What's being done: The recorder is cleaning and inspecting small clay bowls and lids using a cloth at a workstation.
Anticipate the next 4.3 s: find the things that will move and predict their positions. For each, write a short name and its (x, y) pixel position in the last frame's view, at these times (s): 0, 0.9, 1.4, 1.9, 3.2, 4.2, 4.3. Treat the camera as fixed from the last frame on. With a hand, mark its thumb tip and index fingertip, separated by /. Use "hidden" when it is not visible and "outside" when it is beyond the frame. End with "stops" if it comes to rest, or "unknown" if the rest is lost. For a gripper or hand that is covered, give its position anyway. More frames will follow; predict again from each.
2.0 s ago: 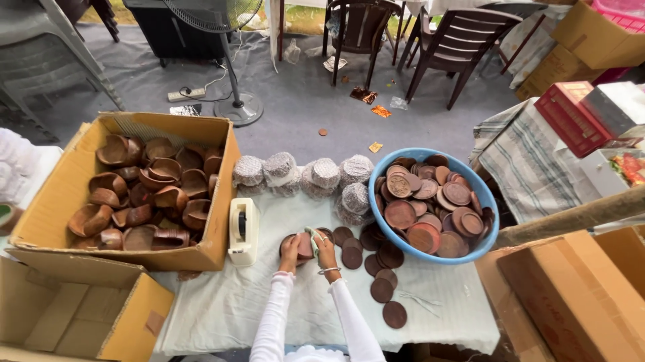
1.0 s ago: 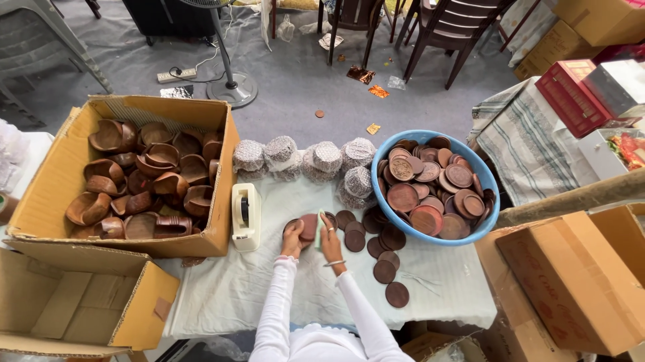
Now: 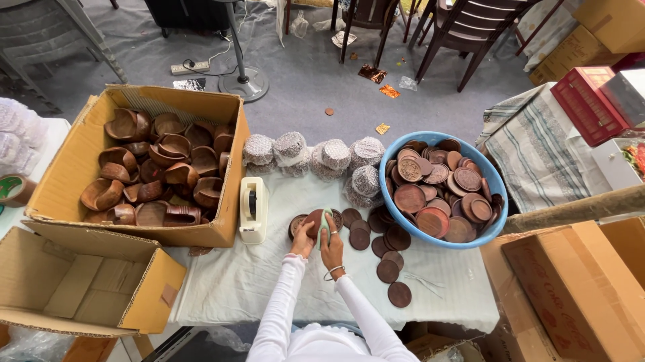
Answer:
left hand: (312, 220)/(312, 213) (321, 223)/(324, 220) (321, 223)/(324, 221) (311, 207)/(312, 205) (309, 211)/(312, 213) (317, 219)/(315, 217) (314, 217)/(315, 216)
right hand: (323, 228)/(327, 212) (329, 213)/(328, 202) (335, 212)/(333, 202) (323, 225)/(328, 210) (326, 225)/(328, 210) (323, 219)/(327, 205) (323, 224)/(329, 208)

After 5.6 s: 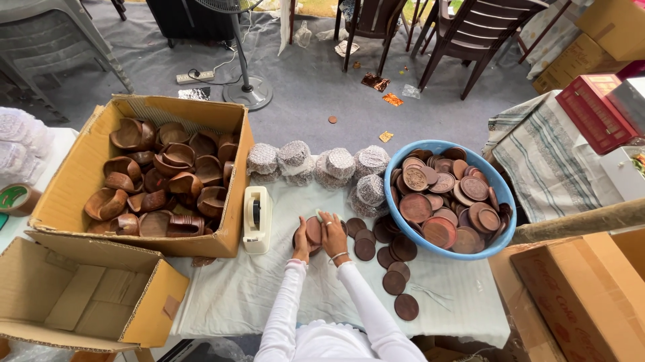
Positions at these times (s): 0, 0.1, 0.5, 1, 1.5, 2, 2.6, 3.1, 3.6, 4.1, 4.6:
right hand: (323, 223)/(320, 210) (317, 231)/(312, 217) (310, 238)/(308, 221) (310, 237)/(308, 221) (307, 238)/(308, 223) (312, 234)/(310, 219) (306, 234)/(304, 219) (312, 229)/(309, 214) (310, 229)/(307, 214) (310, 227)/(310, 209) (310, 232)/(310, 215)

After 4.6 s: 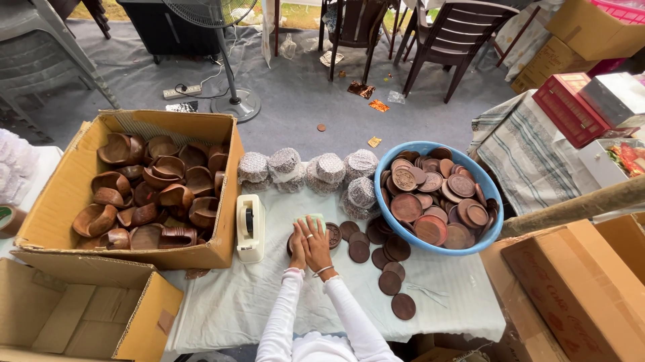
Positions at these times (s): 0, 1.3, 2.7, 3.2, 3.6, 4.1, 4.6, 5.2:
round brown clay lid: hidden (301, 236) (315, 240) (310, 234) stops
small light green cloth: (314, 221) (314, 237) (328, 238) (323, 238) (323, 239) (322, 239) (321, 238) (322, 233)
left hand: (293, 224)/(304, 217) (295, 228)/(295, 226) (315, 238)/(314, 234) (303, 229)/(305, 227) (310, 232)/(308, 228) (310, 234)/(308, 230) (310, 235)/(302, 231) (304, 233)/(301, 228)
right hand: (302, 236)/(302, 218) (309, 237)/(316, 221) (325, 233)/(326, 220) (323, 233)/(325, 219) (324, 232)/(327, 219) (323, 235)/(327, 221) stops

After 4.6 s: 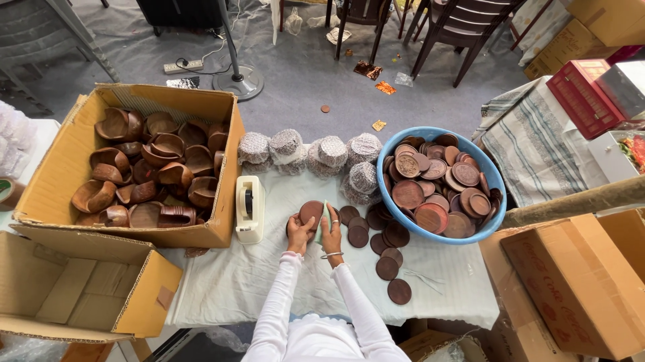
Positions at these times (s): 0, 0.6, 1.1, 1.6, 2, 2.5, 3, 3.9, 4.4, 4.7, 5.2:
small light green cloth: (324, 220) (325, 215) (326, 211) (325, 211) (324, 207) (323, 210) (321, 214) (327, 230) (322, 223) (314, 231) (316, 228)
left hand: (313, 217)/(304, 212) (306, 214)/(304, 209) (305, 213)/(308, 207) (305, 214)/(307, 208) (305, 214)/(309, 209) (306, 217)/(311, 212) (306, 218)/(311, 214) (303, 217)/(307, 211) (298, 214)/(313, 210) (292, 211)/(312, 210) (292, 213)/(310, 208)
right hand: (324, 217)/(328, 202) (324, 220)/(329, 206) (328, 217)/(326, 202) (324, 216)/(322, 203) (313, 219)/(312, 203) (311, 221)/(309, 204) (312, 223)/(309, 206) (334, 219)/(332, 214) (318, 223)/(319, 213) (310, 235)/(313, 222) (312, 232)/(310, 223)

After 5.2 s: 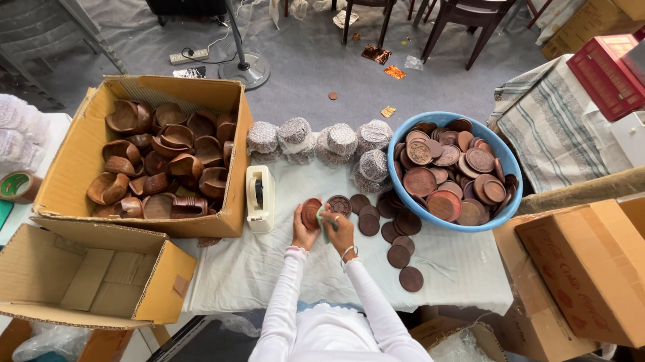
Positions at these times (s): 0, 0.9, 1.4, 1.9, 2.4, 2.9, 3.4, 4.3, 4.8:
right hand: (320, 223)/(318, 214) (327, 209)/(329, 201) (322, 211)/(324, 203) (328, 208)/(333, 204) (326, 211)/(327, 201) (318, 216)/(317, 207) (322, 212)/(323, 205) (317, 232)/(317, 222) (323, 231)/(321, 222)

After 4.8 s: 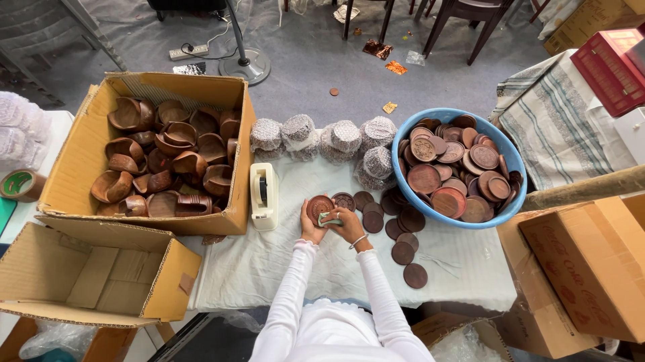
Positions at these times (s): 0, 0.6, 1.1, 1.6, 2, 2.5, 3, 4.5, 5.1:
small light green cloth: (330, 219) (324, 217) (336, 214) (323, 215) (337, 207) (327, 213) (325, 212) (315, 218) (325, 206)
right hand: (324, 228)/(321, 218) (318, 215)/(319, 206) (328, 214)/(333, 207) (320, 220)/(317, 212) (333, 207)/(336, 195) (328, 210)/(325, 198) (328, 208)/(325, 201) (322, 219)/(318, 207) (319, 217)/(318, 200)

